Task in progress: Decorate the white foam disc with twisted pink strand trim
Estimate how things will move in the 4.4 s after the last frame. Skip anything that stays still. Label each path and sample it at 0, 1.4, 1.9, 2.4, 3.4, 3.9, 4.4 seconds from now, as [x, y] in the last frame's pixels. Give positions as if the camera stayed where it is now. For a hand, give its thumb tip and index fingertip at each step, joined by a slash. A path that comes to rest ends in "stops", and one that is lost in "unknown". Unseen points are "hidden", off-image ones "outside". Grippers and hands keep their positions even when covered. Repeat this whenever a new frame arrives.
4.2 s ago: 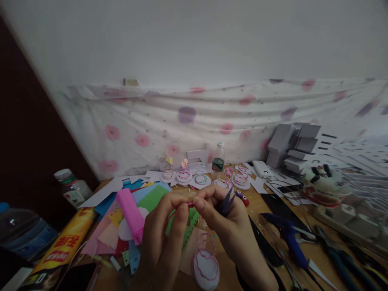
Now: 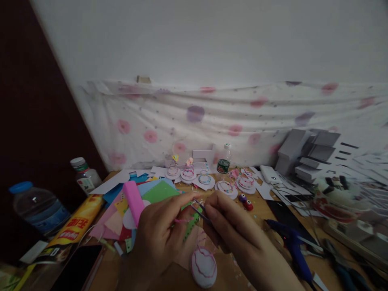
twisted pink strand: [181, 221] [190, 221] [133, 195] [160, 232] [174, 229] [193, 230] [183, 225]
purple tweezers: [201, 210] [192, 215] [204, 213] [201, 212] [200, 213] [196, 212] [202, 210]
left hand: [188, 205]/[203, 197] [180, 206]/[189, 199] [152, 185]/[159, 185] [187, 203]/[192, 198] [188, 210]/[199, 193] [187, 215]/[199, 193] [189, 207]/[201, 195]
right hand: [205, 206]/[210, 229] [195, 209]/[198, 232] [205, 214]/[209, 232] [200, 223]/[204, 231] [201, 220]/[200, 237] [200, 226]/[193, 235] [205, 214]/[208, 236]

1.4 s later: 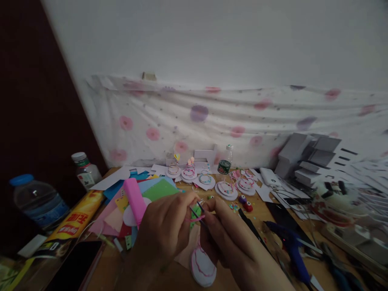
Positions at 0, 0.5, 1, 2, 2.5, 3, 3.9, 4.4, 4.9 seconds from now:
twisted pink strand: [198, 219] [140, 192] [169, 229] [183, 226] [201, 228] [191, 223] [198, 197] [201, 199] [210, 206]
purple tweezers: [199, 213] [212, 212] [208, 211] [208, 211] [205, 210] [211, 209] [207, 193] [211, 202] [213, 202]
left hand: [188, 204]/[196, 198] [158, 182]/[165, 182] [194, 201]/[201, 197] [196, 208]/[207, 192] [193, 213]/[206, 192] [196, 205]/[208, 194] [199, 193]/[203, 187] [200, 198]/[203, 197] [210, 202]/[209, 198]
right hand: [203, 208]/[205, 230] [213, 212]/[216, 230] [207, 222]/[211, 229] [210, 219]/[208, 235] [209, 224]/[202, 233] [215, 213]/[216, 235] [208, 193]/[212, 207] [212, 198]/[219, 215] [218, 205]/[225, 220]

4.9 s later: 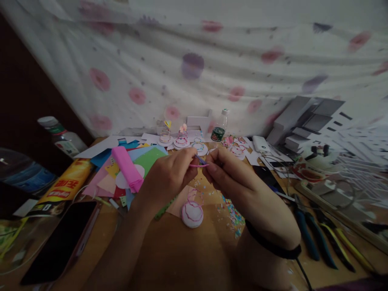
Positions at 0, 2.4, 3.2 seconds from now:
twisted pink strand: [199, 166] [174, 190] [143, 167]
purple tweezers: [202, 161] [193, 173] [200, 156]
left hand: [199, 162]/[198, 159] [181, 170]/[187, 170] [177, 164]/[167, 166]
right hand: [206, 164]/[214, 178] [196, 191]/[187, 187] [215, 174]/[193, 172]

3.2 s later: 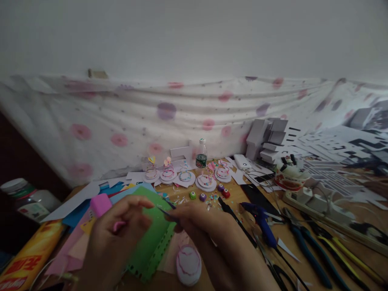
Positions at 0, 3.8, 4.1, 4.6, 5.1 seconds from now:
twisted pink strand: [118, 226] outside [136, 279] [141, 247] [144, 221]
purple tweezers: [169, 207] [152, 228] [163, 216] [143, 193] [192, 234]
left hand: [155, 212]/[146, 215] [126, 242]/[134, 246] [150, 224]/[147, 255] [125, 191]/[118, 228] [147, 209]/[158, 213]
right hand: [183, 223]/[162, 226] [187, 195]/[175, 204] [190, 192]/[179, 201] [182, 184]/[191, 194] [214, 175]/[212, 189]

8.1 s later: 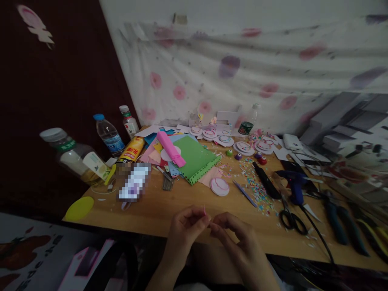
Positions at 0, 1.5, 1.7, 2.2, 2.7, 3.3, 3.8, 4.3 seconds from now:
twisted pink strand: [206, 215] [215, 220] [221, 220] [223, 213] [215, 191] [220, 195] [220, 195] [223, 194]
left hand: [210, 216]/[207, 220] [212, 209]/[202, 224] [218, 209]/[205, 229] [218, 197]/[206, 228] [207, 187]/[207, 189] [212, 191]/[218, 189] [215, 197]/[220, 194] [212, 195]/[219, 194]
right hand: [212, 222]/[212, 233] [219, 220]/[213, 224] [224, 215]/[225, 226] [230, 211]/[232, 222] [228, 195]/[227, 203] [226, 197]/[224, 203] [225, 198]/[224, 202] [230, 193]/[230, 192]

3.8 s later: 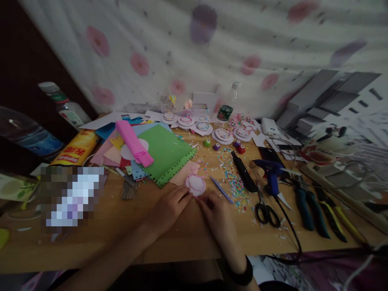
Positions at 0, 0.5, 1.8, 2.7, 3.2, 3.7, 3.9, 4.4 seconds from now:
black-handled scissors: [265, 210] [265, 210] [265, 210] [265, 210] [265, 210] [265, 210] [265, 210] [267, 201]
left hand: [187, 200]/[194, 195] [185, 197]/[194, 194] [192, 199]/[195, 198] [189, 197]/[196, 197] [189, 197]/[195, 199] [188, 198]/[198, 199] [186, 199]/[197, 198] [196, 201]/[199, 203]
right hand: [200, 198]/[199, 202] [206, 192]/[205, 190] [206, 198]/[206, 195] [206, 199]/[208, 196] [206, 199]/[207, 197] [208, 198]/[209, 198] [215, 194]/[216, 195] [263, 191]/[274, 191]

